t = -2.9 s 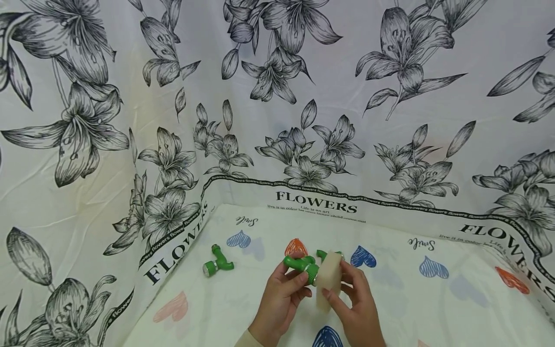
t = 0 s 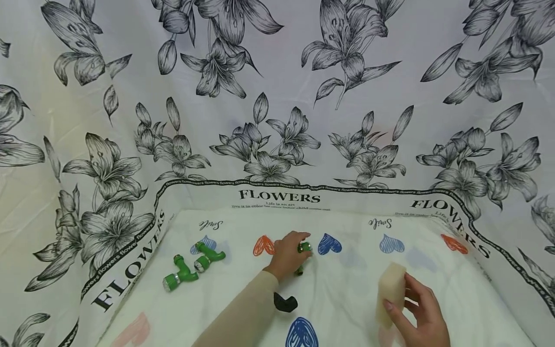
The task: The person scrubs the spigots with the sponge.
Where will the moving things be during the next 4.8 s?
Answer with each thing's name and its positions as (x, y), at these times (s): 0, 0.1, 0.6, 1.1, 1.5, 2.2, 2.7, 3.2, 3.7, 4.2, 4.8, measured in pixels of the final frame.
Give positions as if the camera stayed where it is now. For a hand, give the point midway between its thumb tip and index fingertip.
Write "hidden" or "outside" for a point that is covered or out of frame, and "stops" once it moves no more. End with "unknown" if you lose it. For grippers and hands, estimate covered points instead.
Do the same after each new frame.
beige sponge: (391, 292) (390, 293) (374, 288) (335, 278) (306, 281) (311, 277) (314, 273) (297, 294) (301, 286) (314, 273) (310, 278)
green spigot with chrome cap: (304, 250) (305, 251) (299, 250) (291, 248) (296, 255) (293, 275) (290, 274) (291, 261) (290, 262) (285, 275) (283, 275)
left hand: (306, 245) (306, 249) (302, 244) (281, 235) (287, 245) (290, 255) (289, 256) (284, 249) (284, 252) (288, 257) (286, 258)
right hand: (390, 286) (389, 287) (373, 282) (330, 273) (302, 280) (306, 276) (307, 270) (289, 292) (294, 286) (308, 272) (302, 276)

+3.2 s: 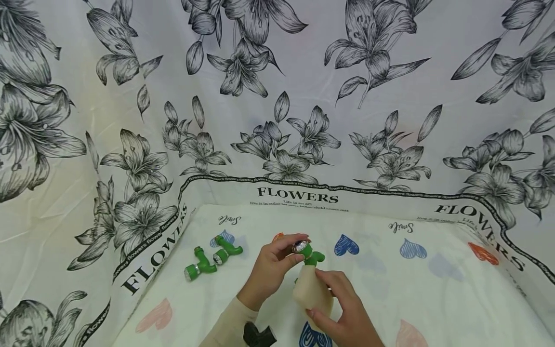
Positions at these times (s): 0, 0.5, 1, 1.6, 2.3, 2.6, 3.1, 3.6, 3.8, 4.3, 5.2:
beige sponge: (312, 292) (317, 284) (330, 273) (326, 277) (307, 292) (312, 289) (329, 275) (323, 280) (310, 294) (329, 282) (328, 276)
green spigot with chrome cap: (310, 256) (311, 256) (308, 268) (307, 268) (307, 259) (308, 258) (306, 270) (305, 267) (307, 259) (305, 261) (308, 269)
left hand: (301, 247) (301, 250) (304, 255) (303, 256) (299, 252) (300, 253) (302, 257) (300, 256) (298, 253) (288, 252) (295, 263)
right hand: (305, 289) (310, 284) (324, 271) (318, 275) (299, 291) (305, 288) (323, 272) (315, 278) (304, 291) (322, 280) (322, 277)

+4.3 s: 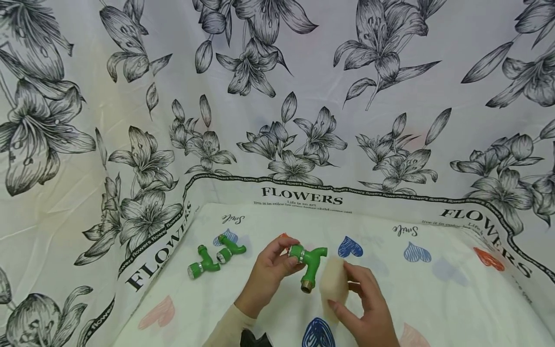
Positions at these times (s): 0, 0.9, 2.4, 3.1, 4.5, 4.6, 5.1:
beige sponge: (334, 283) (333, 278) (319, 291) (335, 276) (318, 291) (318, 290) (334, 276)
left hand: (293, 252) (300, 264) (295, 256) (301, 265) (295, 259) (294, 259) (300, 265)
right hand: (327, 281) (327, 279) (314, 290) (330, 275) (314, 288) (313, 290) (328, 275)

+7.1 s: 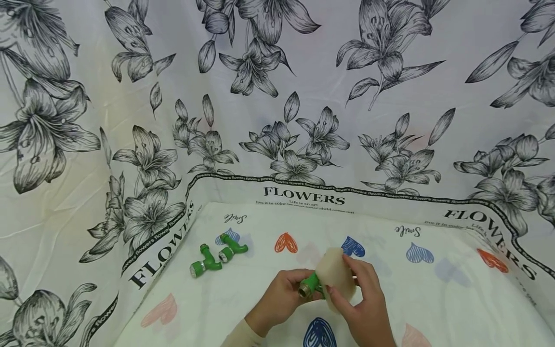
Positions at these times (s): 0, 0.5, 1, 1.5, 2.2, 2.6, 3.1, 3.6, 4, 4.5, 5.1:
beige sponge: (335, 272) (337, 272) (317, 286) (326, 280) (340, 271) (327, 279) (319, 285) (337, 273) (338, 272) (317, 286) (326, 281)
green spigot with chrome cap: (312, 282) (314, 283) (323, 256) (307, 280) (318, 280) (309, 281) (320, 256) (315, 278) (317, 278) (308, 263) (308, 264)
left hand: (318, 288) (318, 286) (314, 282) (316, 283) (320, 284) (315, 280) (311, 280) (318, 284) (320, 286) (308, 274) (311, 275)
right hand: (329, 272) (331, 270) (311, 286) (320, 278) (334, 268) (321, 277) (311, 284) (331, 269) (332, 268) (311, 285) (321, 278)

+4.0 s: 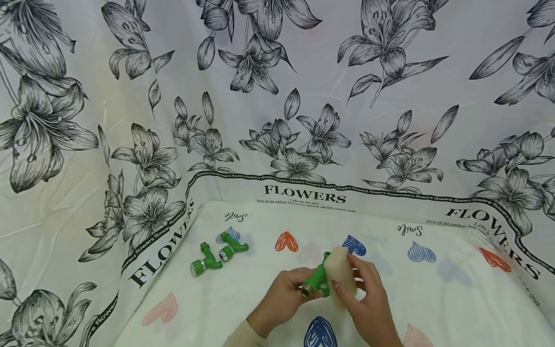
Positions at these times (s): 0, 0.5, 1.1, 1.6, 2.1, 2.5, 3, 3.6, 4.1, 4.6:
beige sponge: (339, 272) (317, 286) (327, 281) (338, 276) (328, 283) (323, 285) (324, 286) (328, 285) (321, 289) (320, 289)
green spigot with chrome cap: (317, 278) (309, 262) (309, 263) (314, 269) (311, 263) (308, 258) (310, 259) (313, 260) (308, 254) (308, 254)
left hand: (320, 285) (309, 273) (312, 274) (317, 280) (312, 274) (306, 269) (310, 272) (312, 273) (307, 267) (305, 267)
right hand: (333, 267) (312, 285) (322, 277) (331, 270) (322, 274) (317, 279) (319, 278) (322, 274) (315, 283) (314, 284)

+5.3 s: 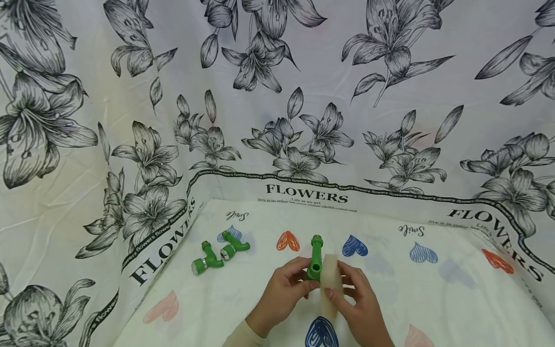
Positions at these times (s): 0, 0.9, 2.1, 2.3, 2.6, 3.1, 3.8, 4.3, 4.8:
beige sponge: (330, 280) (323, 288) (324, 289) (323, 290) (326, 290) (330, 290) (330, 280) (327, 281) (335, 275)
green spigot with chrome cap: (316, 262) (314, 259) (314, 260) (313, 260) (314, 263) (314, 270) (302, 268) (299, 265) (303, 269)
left hand: (315, 274) (311, 272) (309, 270) (309, 269) (306, 262) (309, 275) (304, 276) (301, 267) (302, 273)
right hand: (324, 274) (317, 282) (318, 282) (317, 283) (319, 283) (322, 282) (325, 277) (321, 278) (331, 268)

